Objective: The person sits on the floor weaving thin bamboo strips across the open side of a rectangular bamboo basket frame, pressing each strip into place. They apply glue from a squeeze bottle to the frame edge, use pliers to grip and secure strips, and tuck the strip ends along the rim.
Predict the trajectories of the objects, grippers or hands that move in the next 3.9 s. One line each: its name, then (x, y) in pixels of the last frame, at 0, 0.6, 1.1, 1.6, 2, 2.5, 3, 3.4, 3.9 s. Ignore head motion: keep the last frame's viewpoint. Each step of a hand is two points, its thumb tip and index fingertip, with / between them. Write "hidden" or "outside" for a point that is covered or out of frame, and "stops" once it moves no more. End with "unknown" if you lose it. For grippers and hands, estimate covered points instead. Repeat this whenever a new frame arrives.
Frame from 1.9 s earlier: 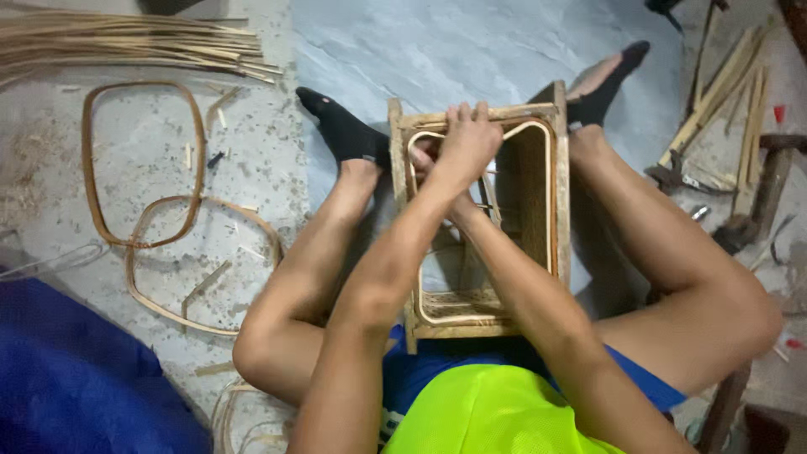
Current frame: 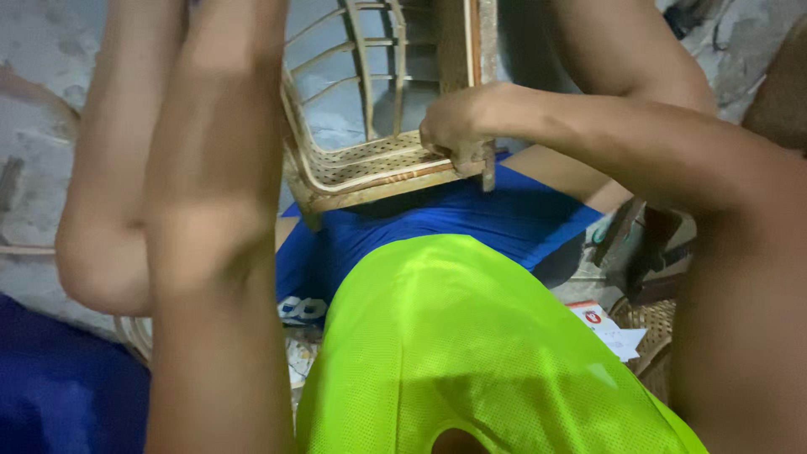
woven bamboo basket in rectangular wooden frame: (385, 69) (398, 49) (363, 34) (356, 42) (347, 53) (347, 56) (343, 61) (349, 59) (381, 72)
pale bamboo strip bent into a rim hoop: (378, 66) (393, 43) (363, 21) (355, 51) (351, 59) (349, 64) (346, 65) (351, 65) (386, 66)
right hand: (460, 172)/(450, 157) (334, 185)/(345, 170) outside outside outside outside outside outside outside

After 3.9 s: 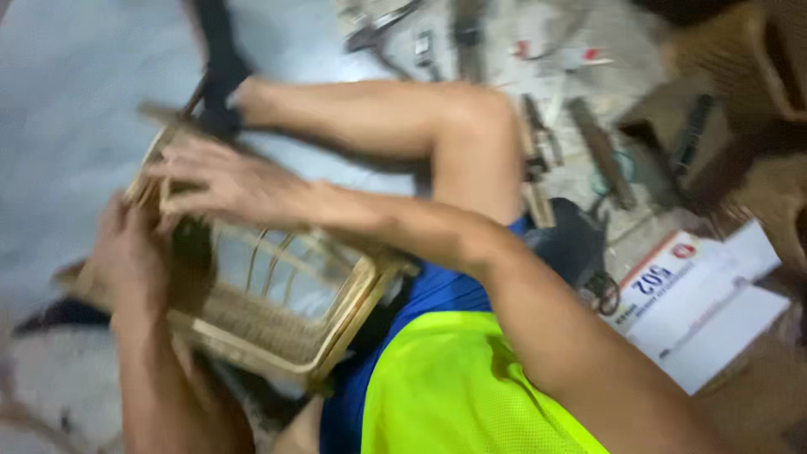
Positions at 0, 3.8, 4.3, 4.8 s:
woven bamboo basket in rectangular wooden frame: (246, 259) hidden (238, 209) (224, 215)
pale bamboo strip bent into a rim hoop: (246, 252) hidden (238, 209) (226, 217)
right hand: (187, 207)/(163, 173) (443, 77)/(420, 51) (493, 18)/(502, 3) (204, 289)/(199, 277)

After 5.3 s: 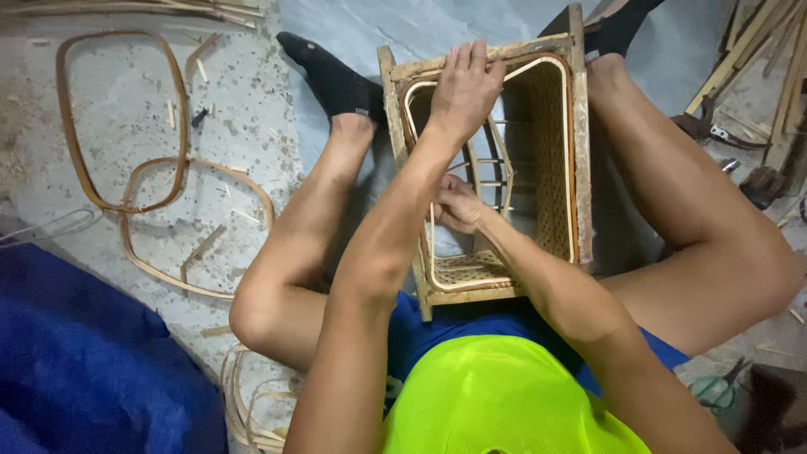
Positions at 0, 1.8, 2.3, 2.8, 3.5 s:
woven bamboo basket in rectangular wooden frame: (489, 170) (481, 193) (480, 192) (484, 186) (491, 190)
pale bamboo strip bent into a rim hoop: (489, 174) (477, 189) (479, 187) (481, 188) (485, 196)
right hand: (412, 182)/(398, 174) (564, 169)/(542, 148) (540, 173)/(520, 151) (499, 67)/(493, 23) (505, 78)/(507, 30)

